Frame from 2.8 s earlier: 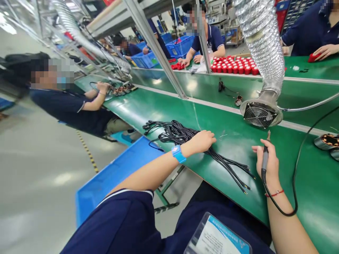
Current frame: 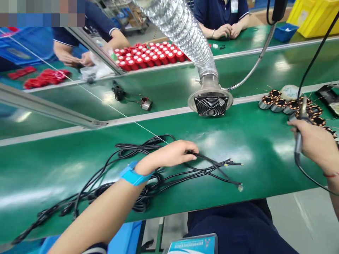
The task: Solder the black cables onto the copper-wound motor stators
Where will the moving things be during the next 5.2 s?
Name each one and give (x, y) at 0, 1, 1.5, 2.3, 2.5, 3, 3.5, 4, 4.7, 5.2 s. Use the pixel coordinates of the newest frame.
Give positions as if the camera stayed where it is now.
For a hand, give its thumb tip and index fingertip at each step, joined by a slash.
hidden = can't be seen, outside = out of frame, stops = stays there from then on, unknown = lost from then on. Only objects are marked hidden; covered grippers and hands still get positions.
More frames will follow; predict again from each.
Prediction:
soldering iron: (300, 134) (249, 143) (236, 144) (236, 145) (239, 145) (243, 142) (250, 142) (248, 144) (242, 147) (243, 146)
copper-wound motor stator: hidden (240, 143) (226, 143) (226, 144) (230, 142) (233, 139) (232, 139) stops
left hand: (197, 159)/(197, 158) (208, 126)/(211, 135) (217, 146)/(218, 149) (222, 132)/(221, 139) (226, 141)/(222, 147) (213, 128)/(219, 127) (225, 151)/(225, 157) (223, 146)/(222, 147) (224, 148)/(222, 151) (224, 149)/(223, 152)
right hand: (290, 131)/(287, 124) (236, 146)/(241, 131) (226, 150)/(225, 134) (227, 152)/(223, 137) (230, 150)/(226, 135) (230, 148)/(232, 130) (236, 141)/(241, 131) (234, 145)/(239, 131) (228, 150)/(233, 137) (228, 148)/(232, 136)

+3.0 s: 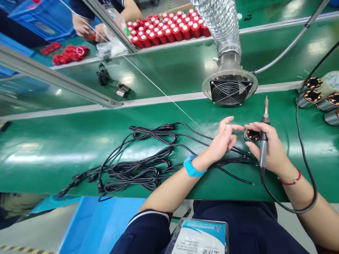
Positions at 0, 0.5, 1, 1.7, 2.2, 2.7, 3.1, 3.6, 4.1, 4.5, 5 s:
soldering iron: (264, 140) (274, 141) (272, 143) (263, 145) (265, 145) (266, 139) (281, 144) (277, 150) (275, 149) (268, 145) (259, 143)
copper-wound motor stator: (252, 135) (251, 134) (252, 133) (250, 133) (250, 133) (251, 133) (247, 136) stops
left hand: (230, 120)/(236, 118) (239, 146)/(238, 152) (239, 140)/(237, 141) (240, 143)/(237, 147) (239, 144)/(238, 147) (235, 137)/(235, 140) (233, 134)/(234, 136) (233, 132)/(233, 135) stops
right hand: (247, 143)/(252, 123) (255, 137)/(264, 126) (252, 142)/(262, 126) (245, 146)/(253, 132) (245, 144)/(252, 131) (252, 136)/(257, 122) (263, 137)/(266, 121) (263, 145)/(257, 141) (263, 145)/(258, 138) (254, 143)/(262, 126) (244, 139)/(247, 122)

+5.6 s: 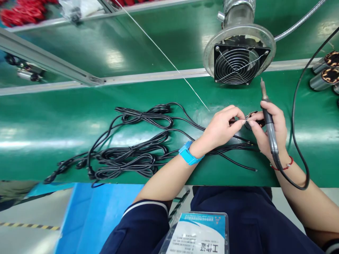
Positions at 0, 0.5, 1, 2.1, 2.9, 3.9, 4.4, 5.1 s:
soldering iron: (270, 128) (294, 145) (290, 149) (291, 138) (272, 129) (271, 127) (292, 146) (288, 161)
bundled black power cable: (145, 116) (149, 116) (150, 118) (150, 117) (147, 117) (148, 118) (149, 118) (154, 120)
left hand: (243, 121)/(243, 125) (237, 122)/(238, 125) (237, 123)/(238, 125) (237, 122)/(238, 124) (238, 121)/(240, 124) (239, 125)/(241, 127) stops
right hand: (251, 123)/(261, 103) (271, 134)/(270, 129) (271, 140)/(269, 138) (272, 130)/(278, 118) (253, 125)/(264, 104) (252, 126)/(259, 105) (272, 140)/(282, 125) (267, 154)/(272, 146)

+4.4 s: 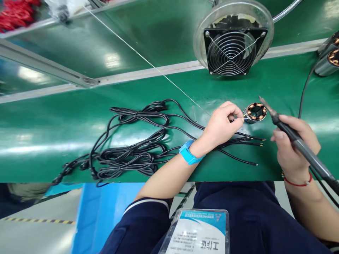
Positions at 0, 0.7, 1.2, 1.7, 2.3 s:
soldering iron: (294, 138) (290, 154) (290, 155) (292, 130) (269, 115)
left hand: (239, 120)/(240, 122) (239, 119)/(241, 122) (239, 118)/(242, 122) (239, 118)/(242, 121) (241, 119)/(241, 115)
right hand: (273, 133)/(282, 116) (268, 148)/(272, 139) (269, 146)/(273, 137) (268, 122)/(275, 97) (255, 119)/(252, 95)

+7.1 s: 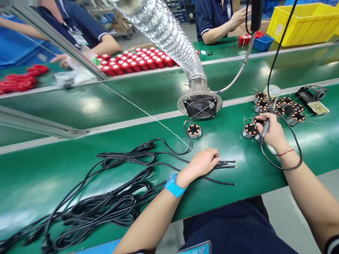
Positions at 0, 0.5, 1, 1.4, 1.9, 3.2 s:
soldering iron: (266, 125) (240, 140) (234, 143) (233, 148) (232, 148) (247, 148)
copper-wound motor stator: (251, 131) (227, 137) (224, 144) (223, 148) (222, 149) (227, 146)
copper-wound motor stator: (288, 141) (260, 132) stops
left hand: (219, 158)/(218, 160) (209, 144)/(211, 150) (214, 144)/(216, 147) (212, 141)/(214, 143) (215, 140)/(218, 146) (215, 157)/(217, 159)
right hand: (259, 125)/(262, 117) (233, 142)/(229, 137) (224, 151)/(223, 135) (223, 156)/(220, 142) (223, 156)/(220, 141) (233, 151)/(238, 135)

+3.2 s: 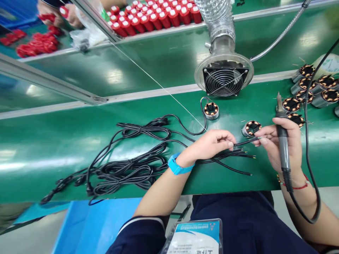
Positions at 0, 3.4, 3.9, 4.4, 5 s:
soldering iron: (283, 141) (273, 150) hidden hidden (254, 138)
copper-wound motor stator: (252, 129) (252, 129) (252, 129) (248, 132) (243, 135)
left hand: (234, 144)/(235, 146) (230, 133)/(230, 135) stops
right hand: (259, 141)/(274, 122) (265, 150)/(258, 144) unknown

